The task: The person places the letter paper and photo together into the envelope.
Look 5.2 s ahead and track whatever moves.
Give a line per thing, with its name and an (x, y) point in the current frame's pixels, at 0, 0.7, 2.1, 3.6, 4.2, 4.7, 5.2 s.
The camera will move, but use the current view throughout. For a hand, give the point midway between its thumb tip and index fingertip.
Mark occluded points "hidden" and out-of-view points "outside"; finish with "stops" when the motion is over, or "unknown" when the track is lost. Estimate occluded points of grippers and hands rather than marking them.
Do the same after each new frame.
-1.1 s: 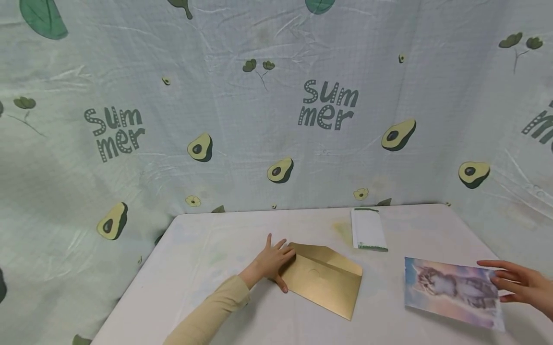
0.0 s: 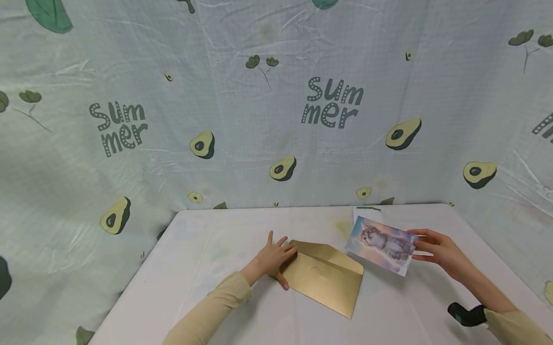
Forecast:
colorful cat photo: (381, 245) (343, 238) (333, 254) (327, 259) stops
right hand: (406, 236) (368, 229) (350, 241) (341, 256) (338, 259) stops

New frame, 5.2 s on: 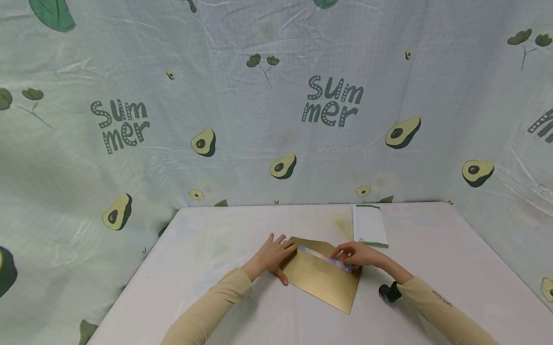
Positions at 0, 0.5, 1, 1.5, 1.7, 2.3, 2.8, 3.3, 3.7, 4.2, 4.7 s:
colorful cat photo: (326, 258) (324, 259) (324, 259) (340, 267) (341, 268) (341, 268) (343, 268) (339, 266) stops
right hand: (334, 260) (334, 263) (326, 258) (321, 258) (320, 260) (322, 260) (326, 261) (332, 255) (345, 244) (370, 223) (375, 211)

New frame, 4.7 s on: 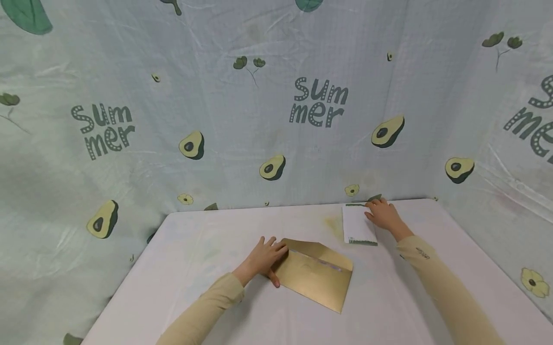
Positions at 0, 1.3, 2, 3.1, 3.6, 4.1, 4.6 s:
right hand: (363, 209) (355, 215) (356, 216) (374, 204) (385, 207) (383, 215) (376, 217)

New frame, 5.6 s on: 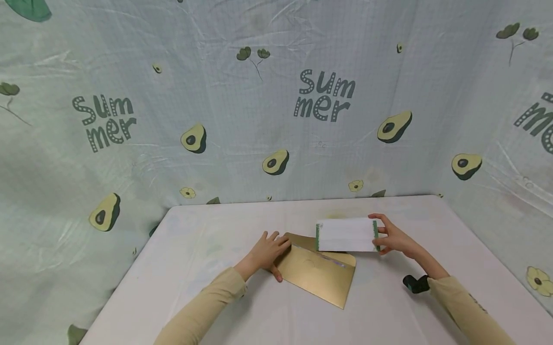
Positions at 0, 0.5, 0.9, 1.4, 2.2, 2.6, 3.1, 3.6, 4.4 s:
white letter paper with green borders: (347, 235) (337, 240) (329, 244) (323, 247) (324, 248) (321, 248) (322, 249) (322, 254) (319, 253)
right hand: (366, 228) (352, 228) (343, 230) (339, 237) (343, 238) (336, 241) (334, 245) (333, 256) (330, 253)

